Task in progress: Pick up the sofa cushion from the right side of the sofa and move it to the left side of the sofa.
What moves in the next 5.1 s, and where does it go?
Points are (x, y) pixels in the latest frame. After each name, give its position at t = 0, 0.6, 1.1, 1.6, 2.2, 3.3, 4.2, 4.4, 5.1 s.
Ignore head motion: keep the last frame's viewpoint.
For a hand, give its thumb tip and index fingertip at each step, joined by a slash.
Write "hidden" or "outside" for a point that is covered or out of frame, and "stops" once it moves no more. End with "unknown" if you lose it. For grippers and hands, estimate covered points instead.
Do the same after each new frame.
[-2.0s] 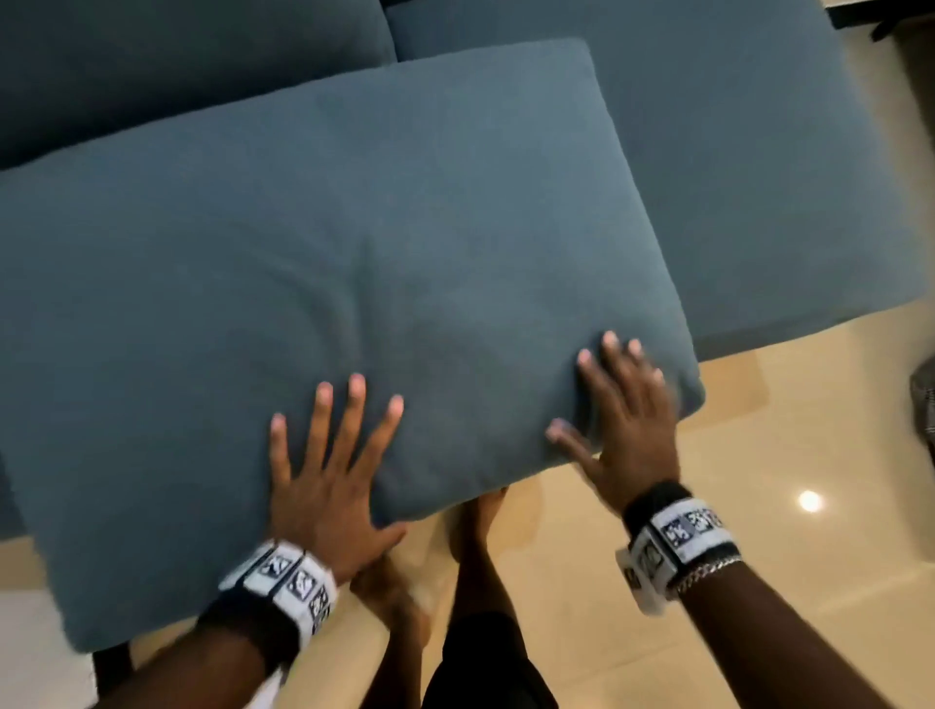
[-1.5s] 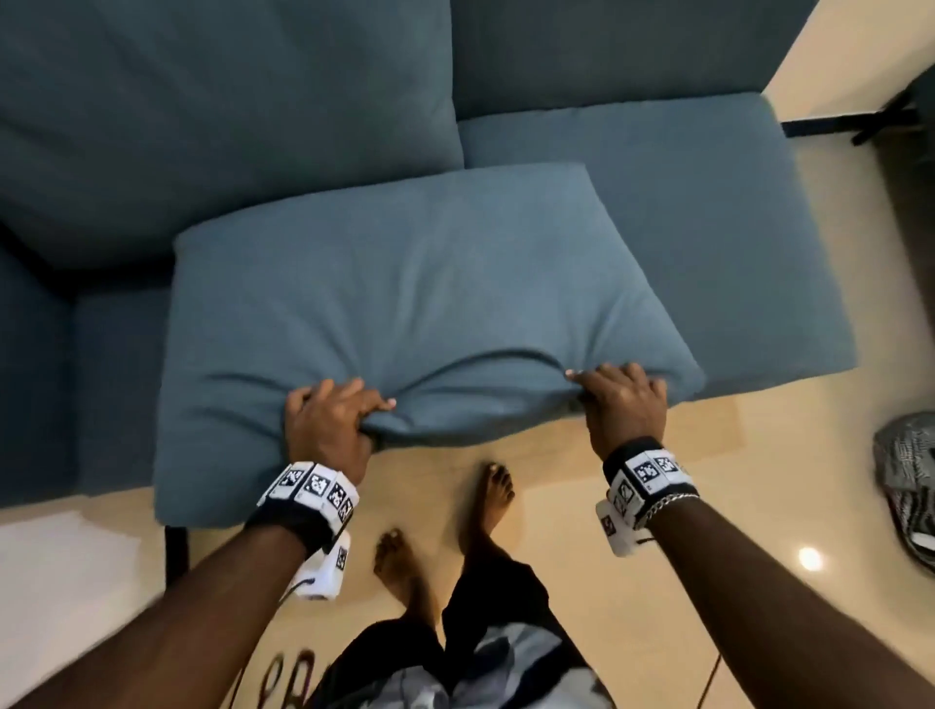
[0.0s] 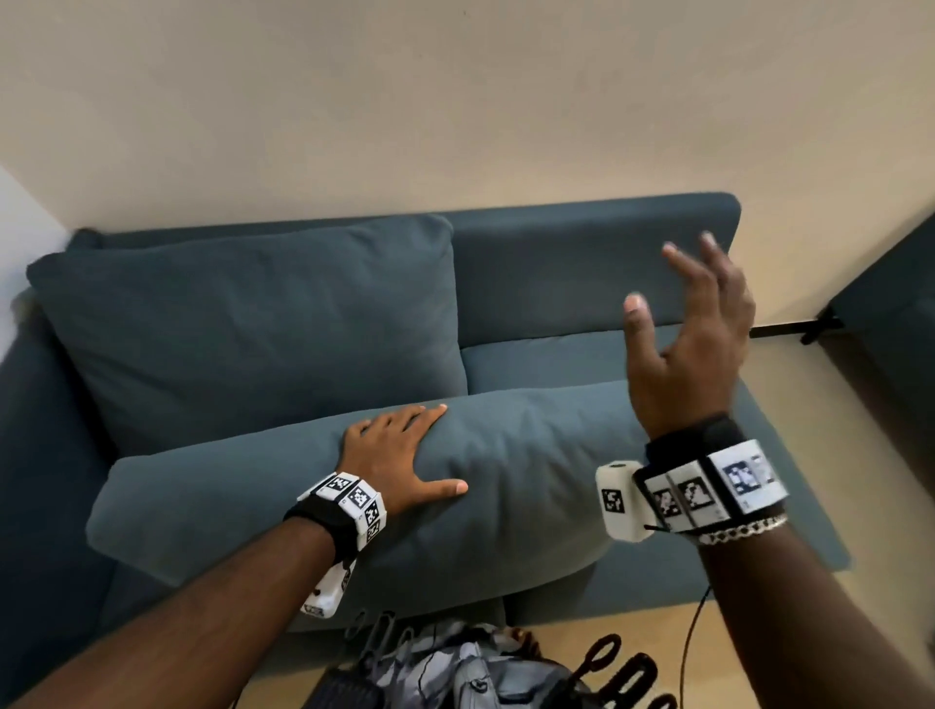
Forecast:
blue-grey sofa back cushion: (394, 504) (408, 505) (394, 513) (366, 524) (357, 540) (342, 532) (357, 517) (352, 534) (348, 531)
left hand: (464, 479)/(439, 402) (468, 491)/(442, 410) (442, 502)/(431, 414) (356, 528)/(356, 428) (264, 563)/(280, 458) (192, 557)/(204, 454) (61, 466)/(149, 458) (66, 478)/(148, 472) (53, 517)/(121, 472)
right hand: (632, 301)/(658, 255) (548, 425)/(554, 403) (503, 449)/(511, 432) (439, 474)/(452, 443) (380, 468)/(400, 444) (216, 449)/(240, 388) (99, 469)/(113, 404) (138, 524)/(156, 477) (115, 478)/(120, 460)

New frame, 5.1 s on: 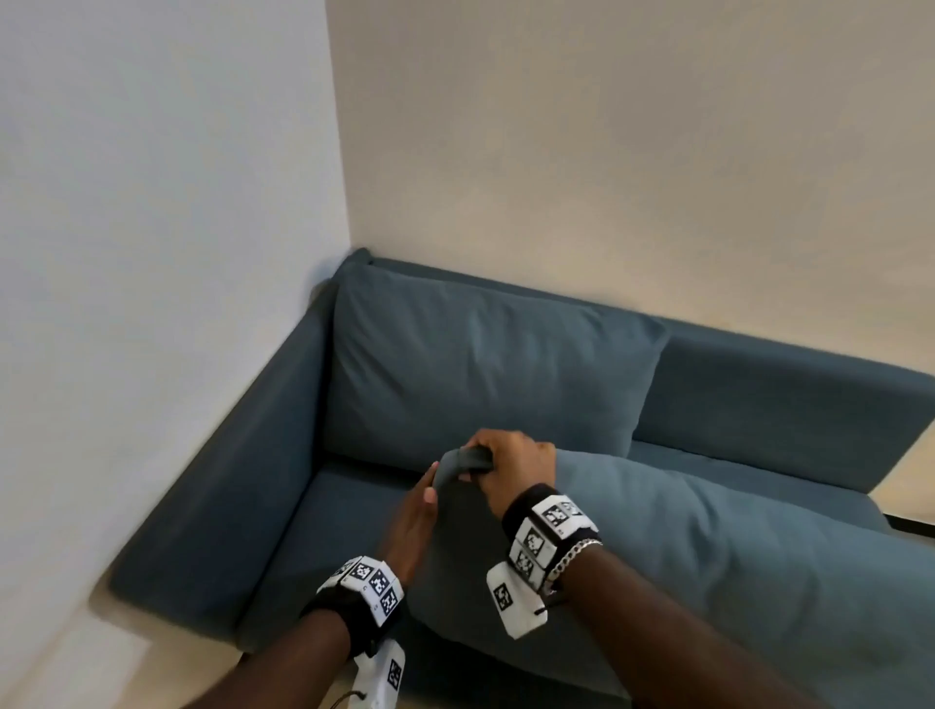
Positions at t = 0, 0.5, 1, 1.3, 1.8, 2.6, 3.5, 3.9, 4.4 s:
blue-grey sofa back cushion: (679, 585) (661, 447) (654, 468) (646, 473) (621, 462) (634, 470) (579, 449) (562, 445) (568, 443)
left hand: (439, 480)/(444, 459) (743, 375)/(704, 277) (738, 400)/(718, 339) (719, 404)/(702, 341) (641, 360)/(612, 316) (624, 382)/(609, 331) (540, 355)/(533, 312) (515, 336)/(506, 297) (487, 333)/(464, 287)
right hand: (466, 465)/(470, 451) (894, 308)/(922, 292) (876, 414)/(891, 367) outside outside (815, 310)/(798, 285) (629, 333)/(635, 300) (576, 349)/(587, 315) (598, 272)/(597, 232)

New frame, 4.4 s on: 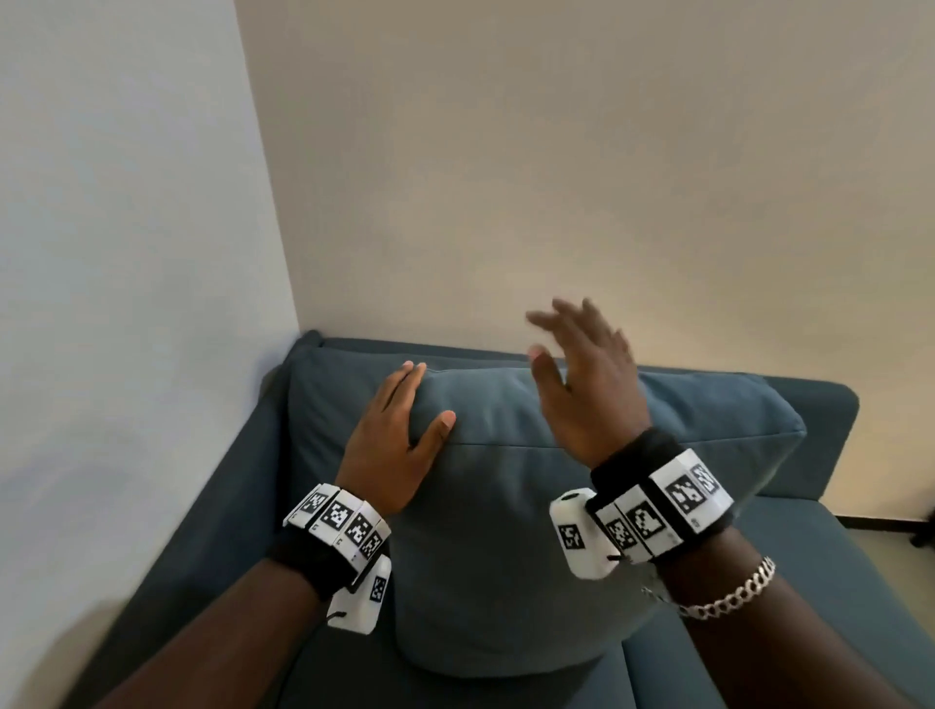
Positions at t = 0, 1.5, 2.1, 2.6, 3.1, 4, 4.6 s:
blue-grey sofa back cushion: (541, 512) (545, 518) (512, 494) (493, 583) (491, 557) (427, 463) (490, 537)
left hand: (447, 414)/(419, 368) (378, 491)/(354, 436) (505, 505)/(457, 409) (481, 590)/(481, 531) (318, 556)/(310, 508) (347, 411)/(311, 334) (568, 460)/(573, 414)
right hand: (542, 347)/(535, 310) (365, 462)/(388, 414) (681, 314)/(689, 315) (627, 533)/(652, 509) (346, 527)/(348, 474) (552, 304)/(553, 316) (705, 393)/(686, 378)

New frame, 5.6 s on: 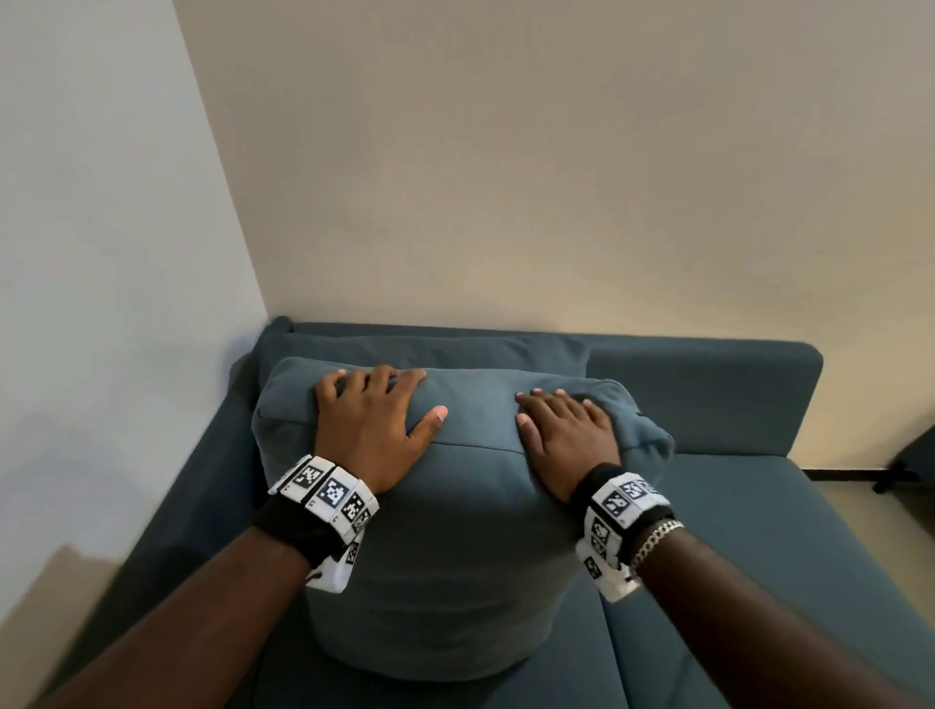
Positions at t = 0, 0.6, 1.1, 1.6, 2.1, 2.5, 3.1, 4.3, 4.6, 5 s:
blue-grey sofa back cushion: (446, 512) (439, 500) (404, 508) (394, 497) (386, 492) (397, 496) (409, 504) (561, 532) (651, 538) (694, 538)
left hand: (436, 412)/(412, 388) (377, 377)/(359, 356) (352, 399)/(343, 369) (319, 394)/(303, 361) (295, 395)/(254, 343) (294, 416)/(255, 360) (313, 485)/(259, 386) (475, 589)/(424, 468) (593, 576)/(519, 469) (624, 593)/(601, 490)
right hand: (515, 423)/(515, 403) (499, 374)/(501, 370) (437, 381)/(442, 366) (408, 315)/(413, 298) (340, 310)/(358, 287) (331, 358)/(349, 336) (240, 272)/(270, 225) (477, 455)/(495, 412) (671, 484)/(658, 413) (807, 511)/(785, 440)

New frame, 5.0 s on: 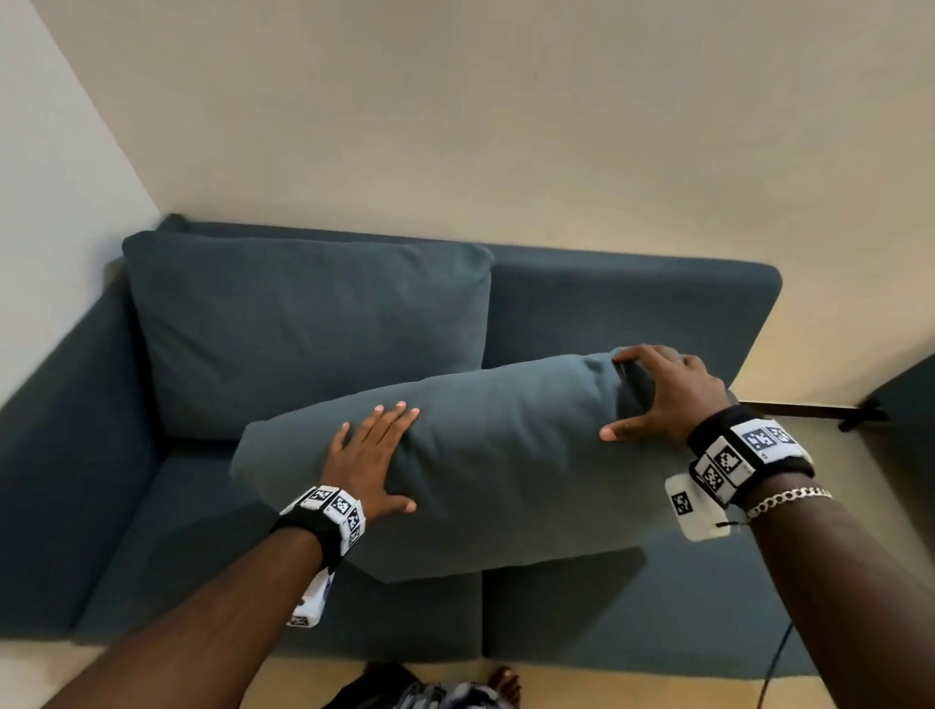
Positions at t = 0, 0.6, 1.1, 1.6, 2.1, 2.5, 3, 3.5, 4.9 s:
blue-grey sofa back cushion: (489, 460) (509, 454) (630, 359) (672, 331) (654, 335) (644, 336) (647, 328) (647, 330) (628, 327)
left hand: (418, 509)/(411, 407) (469, 423)/(446, 422) (596, 286)/(565, 298) (625, 250)/(616, 251) (570, 301)/(558, 257) (586, 298)/(560, 255) (595, 262)/(596, 260) (651, 309)/(646, 282) (590, 354)/(565, 329)
right hand: (601, 441)/(617, 363) (631, 445)/(640, 414) (779, 335)/(796, 348) (755, 279)/(759, 284) (698, 322)/(711, 292) (700, 321)/(732, 288) (781, 290)/(779, 297) (672, 294)/(673, 277) (676, 352)/(692, 333)

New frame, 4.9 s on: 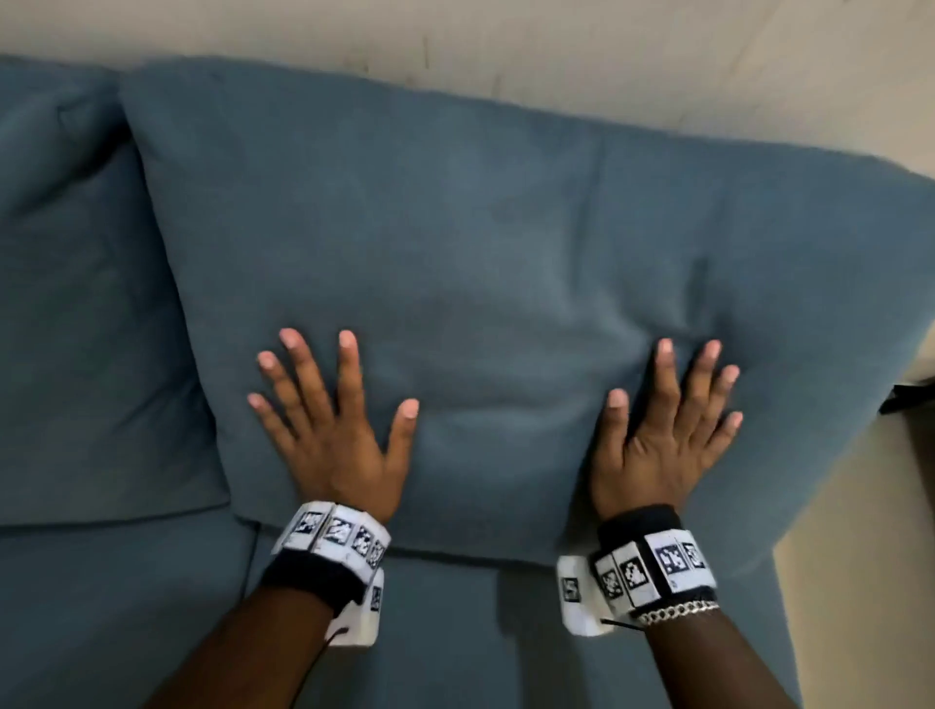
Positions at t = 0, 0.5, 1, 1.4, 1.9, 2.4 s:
blue-grey sofa back cushion: (511, 322) (495, 314) (530, 329) (524, 319) (520, 319) (512, 324)
left hand: (406, 390)/(339, 327) (392, 455)/(348, 393) (505, 227)/(452, 126) (548, 509)/(583, 449) (494, 539)/(526, 495) (313, 511)/(282, 422)
right hand: (624, 389)/(673, 343) (620, 421)/(696, 387) (871, 269)/outside (579, 491)/(612, 438) (543, 549)/(569, 507) (679, 559)/(744, 542)

